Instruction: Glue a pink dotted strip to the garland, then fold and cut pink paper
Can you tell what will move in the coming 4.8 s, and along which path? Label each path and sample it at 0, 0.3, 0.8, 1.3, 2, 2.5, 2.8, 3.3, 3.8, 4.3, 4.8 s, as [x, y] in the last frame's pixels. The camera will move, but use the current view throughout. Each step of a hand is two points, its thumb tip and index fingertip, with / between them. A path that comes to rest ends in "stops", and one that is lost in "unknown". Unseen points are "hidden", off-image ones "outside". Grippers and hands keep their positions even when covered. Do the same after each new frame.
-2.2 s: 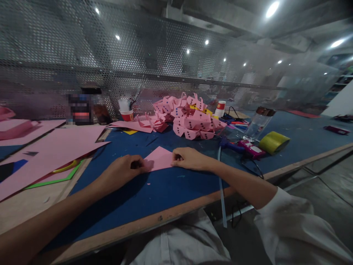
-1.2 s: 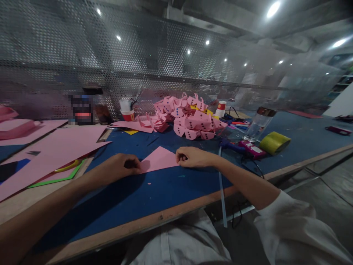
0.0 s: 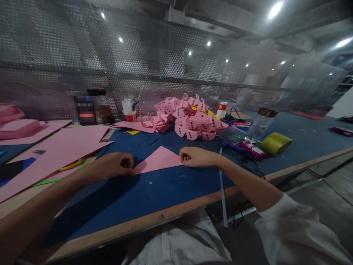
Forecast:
left hand: [138, 172]/[129, 171] [136, 172]/[124, 168] [134, 173]/[123, 168] [133, 173]/[123, 169] [130, 173]/[123, 168] unknown
right hand: [187, 163]/[183, 163] [190, 162]/[186, 163] [192, 162]/[187, 163] [196, 160]/[190, 164] [198, 157]/[191, 159] [176, 166]/[176, 165] [175, 166]/[175, 165] [167, 166]/[165, 166] [164, 168]/[163, 165] [177, 164]/[170, 165] [176, 164]/[170, 165]

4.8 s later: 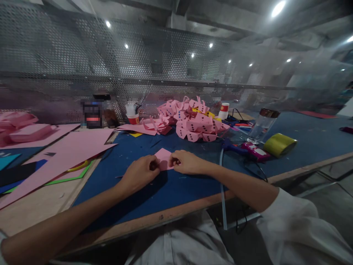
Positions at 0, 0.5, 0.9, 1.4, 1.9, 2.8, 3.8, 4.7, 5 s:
left hand: [156, 168]/[156, 170] [150, 169]/[154, 171] [147, 171]/[149, 172] [134, 173]/[136, 173] [130, 169]/[133, 168] [153, 169]/[153, 173] [154, 168]/[151, 169] [152, 171]/[162, 172] [152, 171]/[160, 173]
right hand: [177, 166]/[171, 167] [178, 166]/[171, 167] [178, 166]/[172, 167] [178, 166]/[171, 167] [178, 166]/[172, 167] [169, 168]/[170, 167] [179, 165]/[175, 165] [167, 167]/[167, 166] [171, 168]/[169, 166]

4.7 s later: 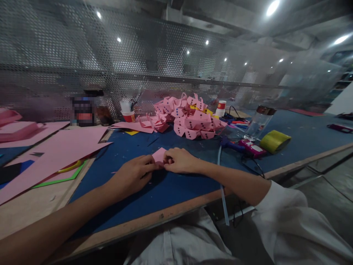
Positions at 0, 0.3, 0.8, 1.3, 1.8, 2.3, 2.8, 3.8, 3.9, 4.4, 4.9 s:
left hand: [150, 170]/[161, 171] [150, 170]/[158, 171] [149, 170]/[161, 170] [148, 170]/[163, 168] [148, 169]/[163, 167] [148, 170]/[164, 168] [148, 170]/[164, 168] [148, 171]/[165, 168] [148, 171]/[165, 167] [154, 169]/[161, 169] [166, 164]/[161, 165]
right hand: [166, 166]/[166, 164] [170, 166]/[168, 165] [180, 164]/[175, 164] [185, 163]/[181, 162] [191, 162]/[186, 162] [183, 162]/[181, 162] [185, 164]/[181, 163] [187, 161]/[182, 160] [190, 160]/[185, 159] [179, 158]/[175, 158] [174, 164]/[169, 163]

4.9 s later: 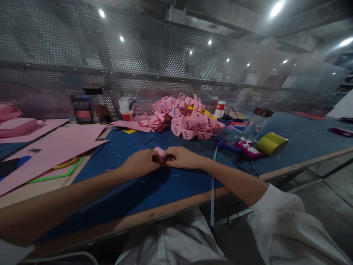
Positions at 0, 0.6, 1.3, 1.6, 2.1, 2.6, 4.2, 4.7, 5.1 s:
left hand: [160, 163]/[156, 164] [154, 165]/[155, 165] [148, 166]/[148, 167] [144, 167]/[145, 167] [140, 168]/[140, 168] [134, 168]/[135, 169] [127, 170]/[126, 170] [115, 169]/[112, 170] [127, 166]/[124, 167]

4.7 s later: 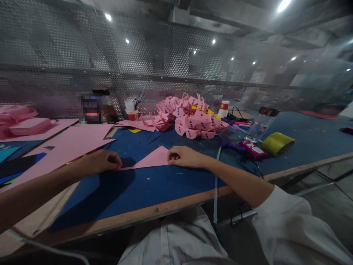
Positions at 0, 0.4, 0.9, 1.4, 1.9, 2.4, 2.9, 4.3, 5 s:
left hand: [121, 167]/[119, 167] [133, 164]/[130, 164] [130, 166]/[129, 166] [129, 165]/[131, 165] [140, 166]/[139, 165] [136, 165]/[137, 166] [151, 163]/[158, 166] [130, 165]/[132, 166] [142, 162]/[141, 163]
right hand: [170, 163]/[169, 162] [170, 163]/[169, 162] [171, 163]/[169, 162] [170, 163]/[169, 162] [170, 163]/[169, 162] [171, 163]/[168, 162] [167, 163]/[161, 163] [183, 160]/[177, 162] [175, 164]/[176, 161]

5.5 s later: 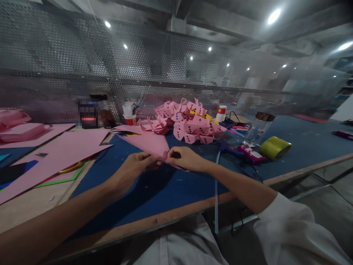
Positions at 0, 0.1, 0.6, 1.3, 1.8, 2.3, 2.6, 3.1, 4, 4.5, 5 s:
pink paper triangle: [156, 147] [157, 145] [161, 149] [163, 172] [161, 173] [158, 170] [158, 168] [154, 171] [156, 170] [157, 169] [156, 167]
left hand: [161, 155]/[163, 159] [161, 154]/[162, 158] [157, 150]/[155, 152] [159, 165]/[161, 162] [153, 166]/[153, 166] [150, 165]/[151, 163] [149, 164]/[150, 160] [150, 165]/[149, 165] [155, 163]/[150, 176] [154, 178]/[154, 171] [155, 190]/[163, 176]
right hand: [166, 161]/[169, 161] [164, 160]/[168, 161] [168, 145]/[173, 149] [166, 158]/[165, 153] [170, 158]/[171, 159] [171, 177]/[159, 170] [172, 174]/[160, 168] [170, 173]/[165, 174] [163, 172]/[164, 174] [165, 170]/[163, 167] [163, 171]/[163, 166]

